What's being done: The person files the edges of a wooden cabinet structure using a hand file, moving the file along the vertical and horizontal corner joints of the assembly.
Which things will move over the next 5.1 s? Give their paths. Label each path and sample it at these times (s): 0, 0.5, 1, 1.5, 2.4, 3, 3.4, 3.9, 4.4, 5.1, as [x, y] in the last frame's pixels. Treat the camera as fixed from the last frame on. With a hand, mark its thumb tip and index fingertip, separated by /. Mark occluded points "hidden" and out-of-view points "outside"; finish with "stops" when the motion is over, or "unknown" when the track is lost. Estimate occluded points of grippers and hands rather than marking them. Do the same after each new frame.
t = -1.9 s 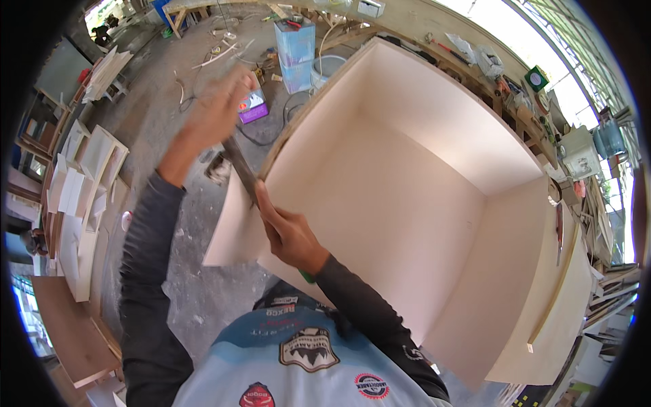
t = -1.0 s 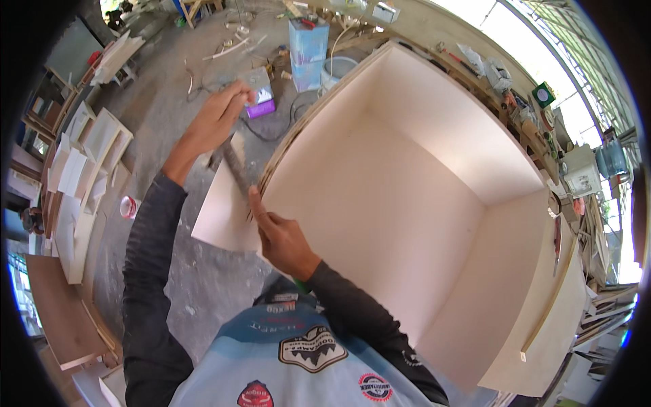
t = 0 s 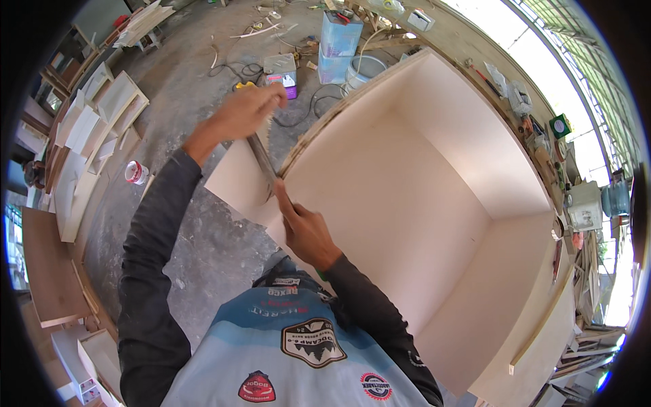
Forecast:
hand file with green handle: [274, 181] [285, 196] [271, 192] [277, 206] [283, 207] [262, 195] [271, 205] [293, 226] [279, 220] [292, 224]
left hand: [278, 102]/[280, 103] [287, 126]/[287, 124] [262, 135]/[260, 134] [272, 145]/[270, 143] [262, 142]/[263, 143] [232, 127]/[234, 131] [243, 140]/[247, 141] [257, 156]/[262, 163] [230, 150]/[237, 154] [248, 156]/[253, 156]
right hand: [285, 222]/[282, 183] [298, 232]/[291, 198] [287, 226]/[275, 196] [296, 239]/[284, 208] [308, 236]/[291, 212] [285, 226]/[271, 200] [295, 236]/[278, 210] [331, 259]/[314, 239] [316, 249]/[300, 232] [330, 251]/[315, 238]

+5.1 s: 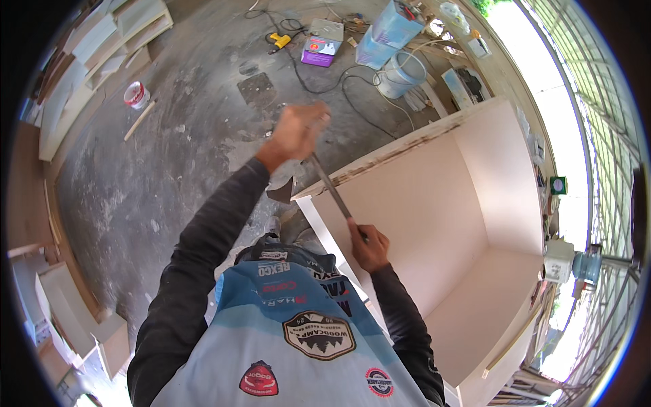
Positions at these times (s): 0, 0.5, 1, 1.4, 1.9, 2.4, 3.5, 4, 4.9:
hand file with green handle: [338, 199] [311, 169] [423, 217] [465, 233] [446, 265] [446, 271] [437, 235] [368, 242] [362, 222]
left hand: [322, 115]/[324, 117] [283, 86]/[285, 92] [330, 181]/[325, 171] [327, 185]/[321, 176] [306, 186]/[307, 181] [298, 186]/[301, 181] [253, 180]/[248, 166] [299, 194]/[296, 186] [312, 176]/[318, 169]
right hand: [356, 234]/[350, 218] [335, 205]/[325, 183] [403, 257]/[412, 245] [447, 252]/[451, 233] [420, 286]/[428, 266] [418, 284]/[423, 276] [404, 252]/[414, 245] [379, 263]/[381, 242] [373, 241]/[367, 211]

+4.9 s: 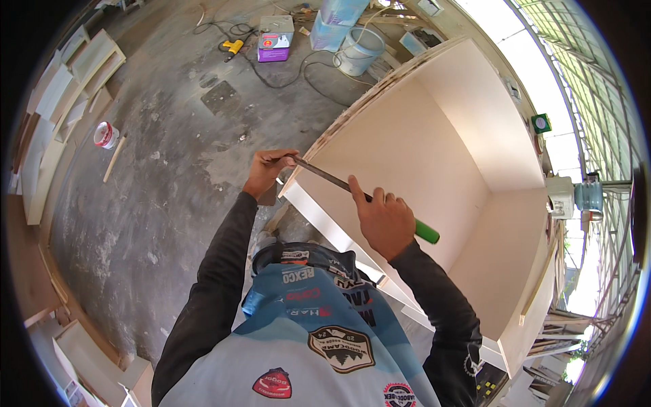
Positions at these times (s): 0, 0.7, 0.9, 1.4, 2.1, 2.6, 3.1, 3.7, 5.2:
hand file with green handle: [354, 191] [348, 188] [345, 193] [314, 159] [322, 170] [317, 152] [313, 146] [339, 186] [359, 82]
left hand: [292, 159]/[297, 152] [294, 160]/[295, 149] [295, 162]/[296, 152] [253, 126]/[253, 116] [262, 134]/[263, 125] [254, 111]/[253, 109] [249, 109]/[250, 104] [294, 144]/[291, 135] [299, 19]/[298, 20]
right hand: [370, 206]/[356, 176] [377, 211]/[361, 184] [369, 214]/[355, 192] [335, 183]/[325, 158] [346, 193]/[330, 170] [337, 177]/[323, 152] [332, 173]/[319, 147] [355, 210]/[344, 188] [372, 123]/[364, 82]

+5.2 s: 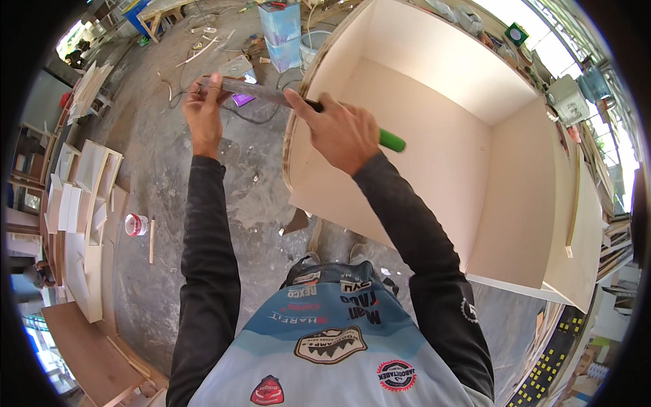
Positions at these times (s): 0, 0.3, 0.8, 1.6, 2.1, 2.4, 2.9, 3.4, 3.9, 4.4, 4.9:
hand file with green handle: [293, 101] [324, 153] [340, 152] [310, 62] [408, 103] [391, 123] [360, 160] [322, 57] [335, 58] [369, 77] [396, 64]
left hand: [217, 80]/[219, 79] [254, 120]/[255, 117] [278, 108]/[276, 108] [237, 31]/[226, 32] [281, 139]/[276, 111] [276, 134]/[273, 107] [273, 128]/[265, 94] [248, 32]/[255, 22] [265, 32]/[272, 28] [288, 50]/[298, 44] [325, 35]/[328, 31]
right hand: [322, 129]/[293, 100] [352, 176]/[328, 147] [362, 176]/[347, 144] [323, 71]/[309, 54] [412, 130]/[415, 115] [397, 154]/[399, 134] [388, 194]/[371, 155] [349, 76]/[323, 49] [362, 74]/[342, 53] [398, 104]/[373, 77] [418, 79]/[400, 63]

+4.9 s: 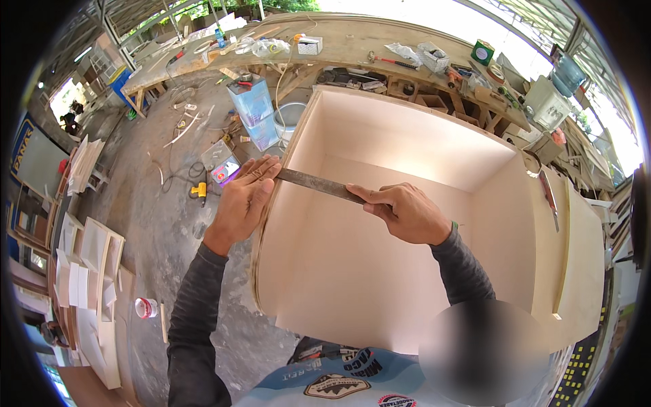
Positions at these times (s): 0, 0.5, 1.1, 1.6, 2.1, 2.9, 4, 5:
hand file with green handle: [348, 192] [326, 106] [414, 232] [456, 337] [447, 324] [369, 351] [320, 345] [499, 183]
left hand: [271, 179]/[277, 164] [284, 97]/[276, 92] [313, 113]/[313, 84] [311, 108]/[314, 89] [308, 125]/[310, 107] [336, 146]/[347, 124] [525, 159]/[540, 175] [510, 145]/[526, 159]
right hand: [374, 203]/[353, 188] [331, 108]/[329, 106] [407, 251]/[419, 235] [440, 342]/[458, 332] [429, 329]/[447, 319] [351, 341]/[374, 353] [294, 337]/[309, 358] [484, 188]/[500, 193]

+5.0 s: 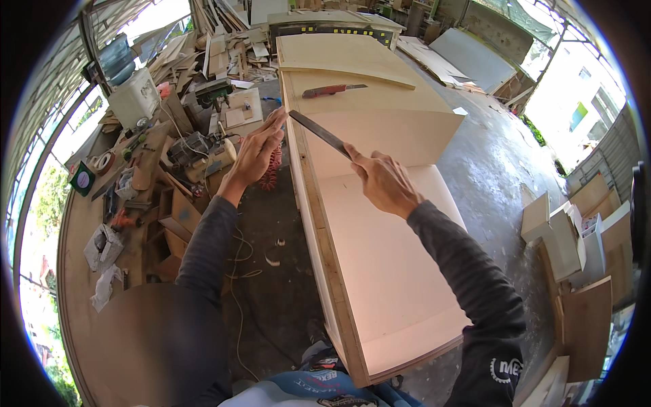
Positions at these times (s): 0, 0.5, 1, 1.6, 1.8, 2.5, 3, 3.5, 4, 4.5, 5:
hand file with green handle: [344, 149] [331, 144] [327, 148] [338, 135] [328, 131] [360, 150] [361, 141] [374, 137] [374, 130] [378, 122] [385, 123]
left hand: [282, 132]/[286, 116] [291, 123]/[293, 112] [292, 126]/[293, 118] [313, 105]/[301, 112] [305, 107]/[297, 110] [333, 127]/[326, 121] [335, 122]/[325, 117] [353, 119]/[337, 109] [351, 118]/[334, 109] [354, 103]/[333, 101] [360, 107]/[338, 111]
right hand: [359, 165]/[352, 148] [342, 157]/[336, 145] [343, 162]/[335, 152] [351, 146]/[346, 134] [343, 145]/[337, 132] [369, 163]/[363, 150] [372, 155]/[364, 142] [387, 152]/[377, 138] [387, 141]/[378, 128] [392, 131]/[381, 119] [398, 133]/[387, 121]

